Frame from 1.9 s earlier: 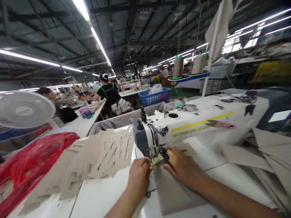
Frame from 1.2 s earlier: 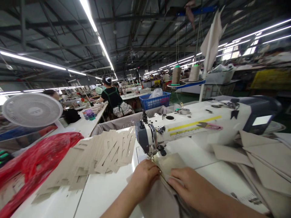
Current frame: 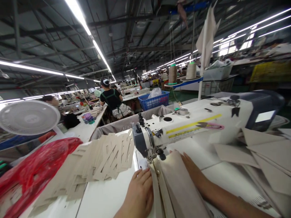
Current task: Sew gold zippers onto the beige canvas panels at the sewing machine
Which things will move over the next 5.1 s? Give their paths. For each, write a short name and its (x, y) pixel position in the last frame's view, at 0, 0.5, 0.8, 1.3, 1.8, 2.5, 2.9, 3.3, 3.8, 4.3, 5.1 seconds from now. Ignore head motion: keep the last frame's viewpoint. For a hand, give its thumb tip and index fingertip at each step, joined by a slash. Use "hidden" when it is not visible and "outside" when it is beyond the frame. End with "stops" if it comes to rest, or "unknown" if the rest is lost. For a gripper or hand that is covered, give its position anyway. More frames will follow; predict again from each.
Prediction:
beige canvas panel with gold zipper: (176, 188) (179, 189) (179, 190) (179, 190) (176, 184) (176, 182) (172, 172) (171, 170) (169, 172) (172, 168) (168, 163)
left hand: (153, 189)/(161, 179) (157, 182)/(161, 172) (153, 182)/(158, 173) (152, 181)/(161, 170) (153, 179)/(160, 171) (155, 178)/(161, 173) (151, 173)/(157, 167) (150, 171)/(157, 166) (148, 173)/(153, 169) (152, 178)/(160, 173) (154, 178)/(159, 180)
right hand: (176, 167)/(170, 155) (175, 150)/(177, 154) (173, 154)/(172, 155) (163, 173)/(153, 166) (162, 174)/(160, 176) (163, 176)/(154, 166) (158, 165)/(154, 166) (157, 163)/(152, 163) (157, 155)/(156, 160) (162, 199)/(155, 174) (163, 181)/(154, 178)

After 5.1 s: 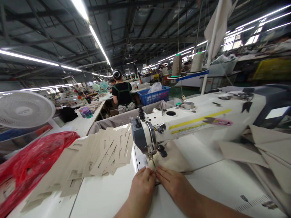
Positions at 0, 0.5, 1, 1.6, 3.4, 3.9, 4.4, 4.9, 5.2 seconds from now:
beige canvas panel with gold zipper: (168, 160) (167, 152) (166, 151) (167, 151) (169, 176) (173, 176) (177, 177) (177, 176) (177, 174)
left hand: (153, 176)/(158, 178) (149, 164)/(153, 166) (150, 167)/(154, 165) (150, 163)/(153, 165) (137, 161)/(141, 169) unknown
right hand: (162, 178)/(152, 175) (157, 162)/(149, 162) (158, 160)/(152, 161) (157, 159)/(152, 162) (167, 160)/(169, 166) unknown

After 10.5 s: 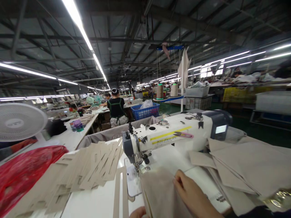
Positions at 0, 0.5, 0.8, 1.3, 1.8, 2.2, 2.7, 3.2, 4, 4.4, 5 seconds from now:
beige canvas panel with gold zipper: (163, 194) (169, 202) (171, 201) (165, 201) (165, 199) (165, 198) (166, 199) (170, 204) (169, 204) (165, 197) (164, 196)
beige slotted zipper trim strip: (121, 194) (121, 194) (121, 194) (121, 194) (123, 206) outside outside (148, 213) (152, 211) (149, 199) (149, 198)
right hand: (175, 180)/(176, 186) (164, 163)/(169, 173) (170, 165)/(169, 165) (158, 200)/(152, 181) (155, 196)/(146, 180) (151, 191)/(143, 176) (151, 192)/(144, 178) (153, 197)/(144, 181) (152, 196)/(143, 180) (150, 193)/(142, 177) (152, 194)/(147, 174)

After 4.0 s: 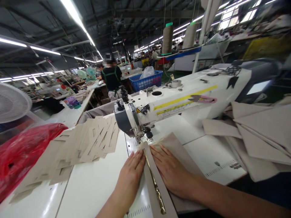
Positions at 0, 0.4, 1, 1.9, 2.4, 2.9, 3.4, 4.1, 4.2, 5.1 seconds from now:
beige canvas panel with gold zipper: (174, 174) (168, 168) (167, 166) (168, 165) (165, 158) (165, 159) (163, 152) (160, 144) (160, 144) (159, 141)
beige slotted zipper trim strip: (155, 182) (151, 171) (151, 169) (151, 170) (149, 165) (149, 166) (148, 160) (144, 150) (143, 149) (143, 145)
left hand: (142, 166)/(149, 157) (142, 166)/(147, 156) (139, 164)/(145, 154) (139, 160)/(146, 153) (139, 155)/(145, 147) (138, 153)/(144, 146) (140, 151)/(145, 147) (138, 154)/(145, 148) (138, 155)/(145, 150) (137, 151)/(144, 148)
right hand: (154, 167)/(144, 153) (151, 166)/(143, 151) (154, 167)/(148, 148) (153, 163)/(142, 149) (152, 158)/(141, 144) (151, 158)/(141, 144) (148, 153)/(139, 142) (146, 157)/(141, 153) (148, 167)/(144, 164) (147, 158)/(146, 161)

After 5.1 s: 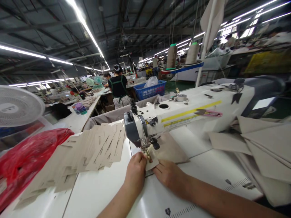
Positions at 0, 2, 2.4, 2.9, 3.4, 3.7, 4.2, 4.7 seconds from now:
beige canvas panel with gold zipper: (165, 153) (165, 149) (164, 149) (164, 145) (162, 144) stops
left hand: (143, 161)/(150, 159) (154, 175)/(155, 175) (148, 174)/(151, 167) (146, 164)/(151, 162) (146, 162)/(149, 160) (147, 159)/(148, 161) (145, 158)/(147, 160) (145, 157)/(146, 160)
right hand: (153, 169)/(151, 173) (151, 145)/(151, 147) (157, 171)/(155, 173) (154, 163)/(150, 162) (152, 156)/(148, 156) (151, 155)/(148, 156) stops

